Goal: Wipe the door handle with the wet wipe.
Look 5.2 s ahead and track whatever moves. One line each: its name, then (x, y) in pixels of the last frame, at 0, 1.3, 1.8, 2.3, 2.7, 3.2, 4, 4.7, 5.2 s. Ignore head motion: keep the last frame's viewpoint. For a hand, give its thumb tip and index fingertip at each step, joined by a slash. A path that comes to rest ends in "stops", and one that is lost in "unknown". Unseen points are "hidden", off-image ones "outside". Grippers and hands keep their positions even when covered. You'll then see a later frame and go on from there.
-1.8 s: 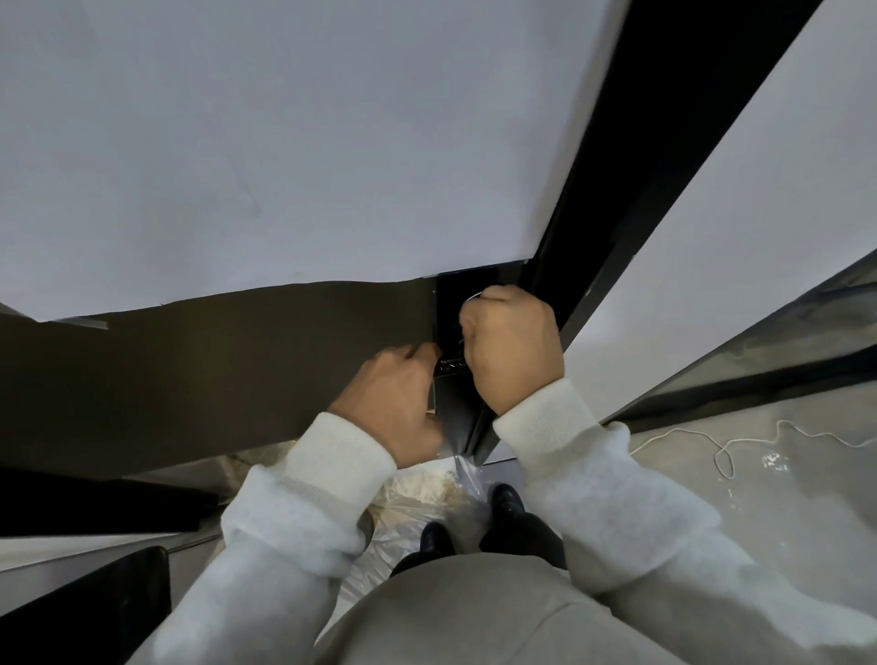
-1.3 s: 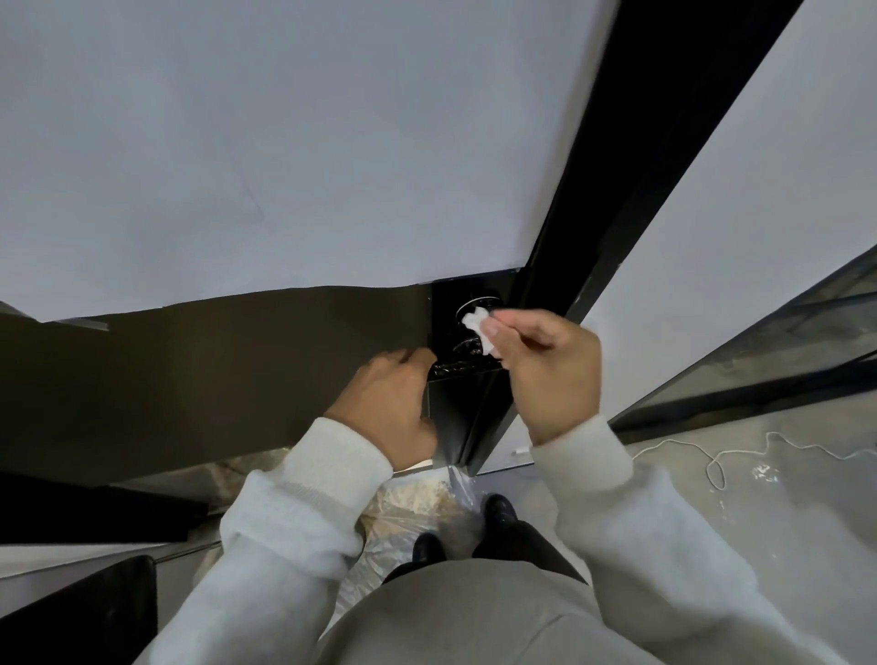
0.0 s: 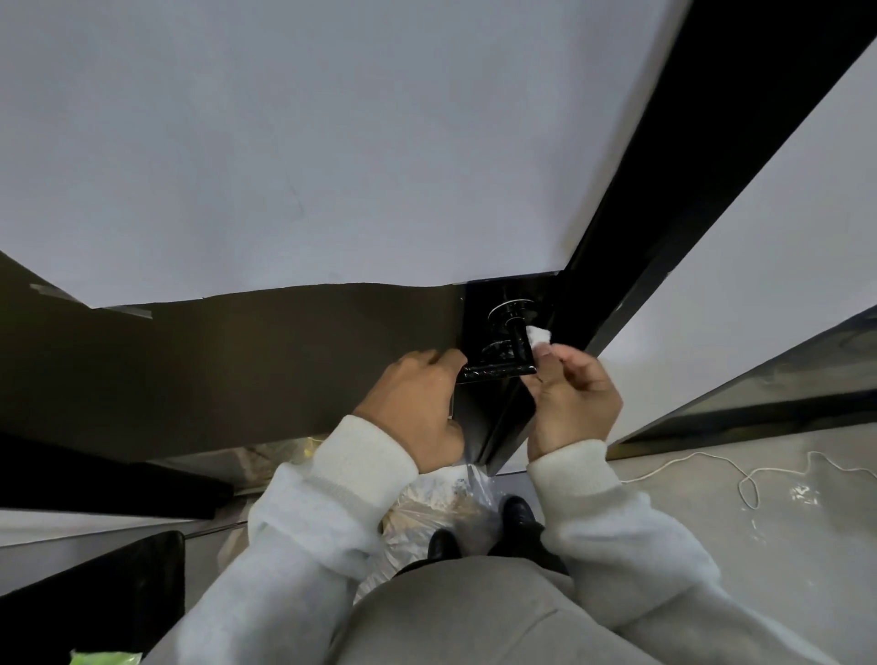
white wet wipe: (539, 337) (522, 322) (505, 337) (524, 316) (531, 337) (477, 327) (558, 375) (520, 334) (506, 345)
left hand: (446, 412)/(466, 362) (445, 412)/(463, 369) (446, 414)/(458, 376) (444, 415)/(459, 368) (442, 413)/(462, 365) (464, 411)/(461, 378) (460, 391)/(467, 361) (453, 403)/(464, 355) (451, 402)/(464, 354)
right hand: (541, 352)/(546, 349) (511, 318)/(522, 340) (499, 322)/(492, 328) (527, 316)/(524, 323) (545, 342)/(538, 327) (504, 332)/(486, 312) (561, 371)/(549, 363) (507, 330)/(517, 340) (517, 322)/(522, 341)

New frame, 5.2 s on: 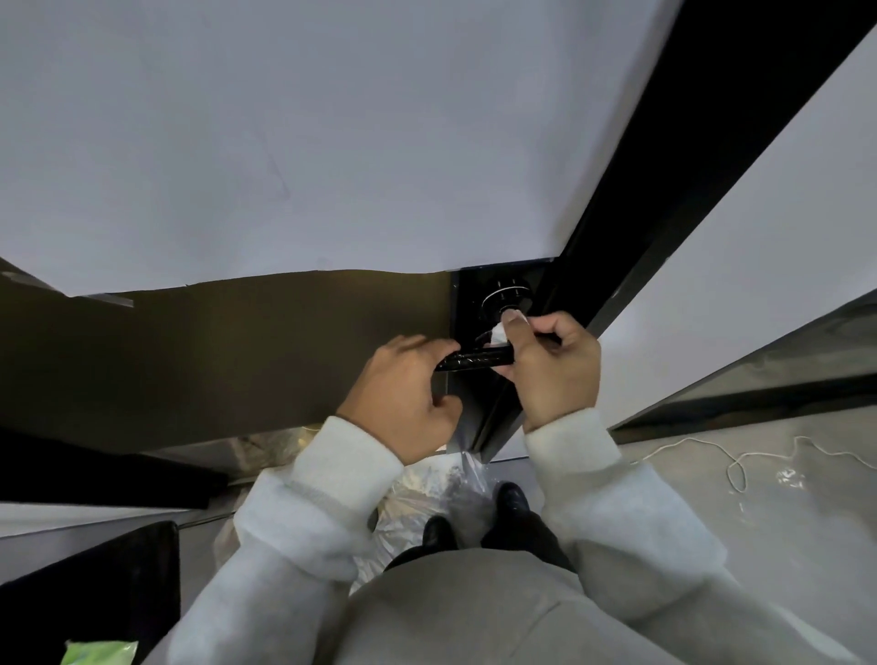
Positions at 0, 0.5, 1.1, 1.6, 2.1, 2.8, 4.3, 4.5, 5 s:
white wet wipe: (500, 333) (505, 328) (485, 331) (506, 352) (527, 348) (474, 340) (474, 311) (477, 330) (493, 340)
left hand: (444, 391)/(457, 343) (445, 395)/(456, 341) (441, 396)/(454, 338) (438, 377)/(452, 336) (465, 342)/(464, 356) (463, 340)/(457, 364) (463, 361)/(461, 351) (466, 359)/(466, 354) (440, 351)/(440, 341)
right hand: (511, 310)/(516, 330) (498, 311)/(509, 317) (491, 324)/(483, 342) (515, 340)/(504, 347) (530, 347)/(520, 346) (495, 346)/(498, 338) (465, 312)/(451, 311) (469, 338)/(465, 334) (503, 364)/(502, 347)

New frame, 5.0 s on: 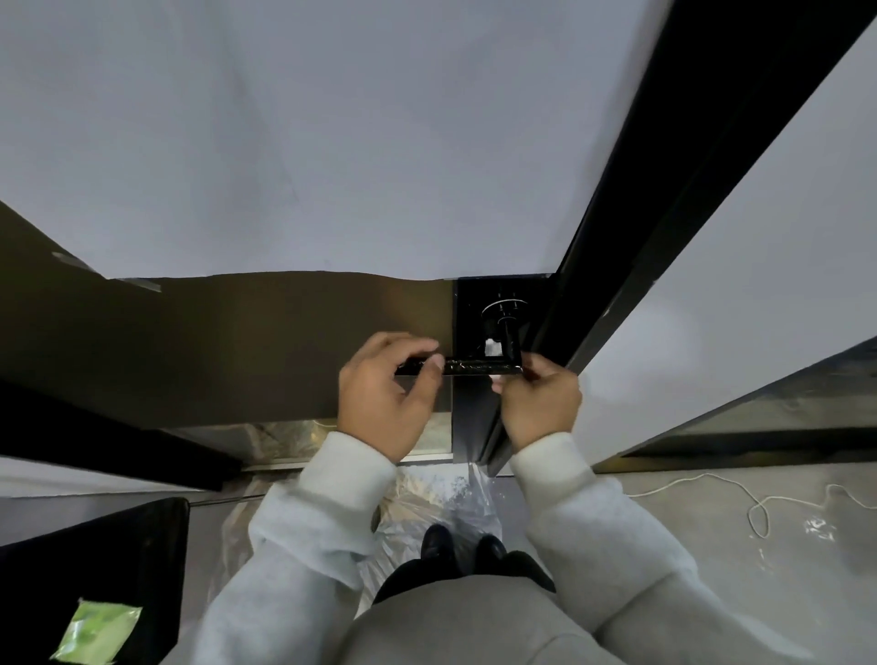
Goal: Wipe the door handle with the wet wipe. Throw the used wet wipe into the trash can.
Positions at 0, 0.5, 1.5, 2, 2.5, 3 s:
white wet wipe: (493, 350) (459, 371) (391, 393) (422, 372) (329, 420) (283, 522)
left hand: (434, 354)/(436, 345) (386, 377)/(383, 363) (365, 372)/(372, 355) (384, 372)/(385, 370) (323, 424)/(307, 387) (289, 529)/(294, 529)
right hand: (501, 374)/(501, 357) (476, 370)/(466, 362) (402, 388)/(389, 374) (445, 372)/(431, 356) (346, 420)/(324, 405) (303, 521)/(315, 517)

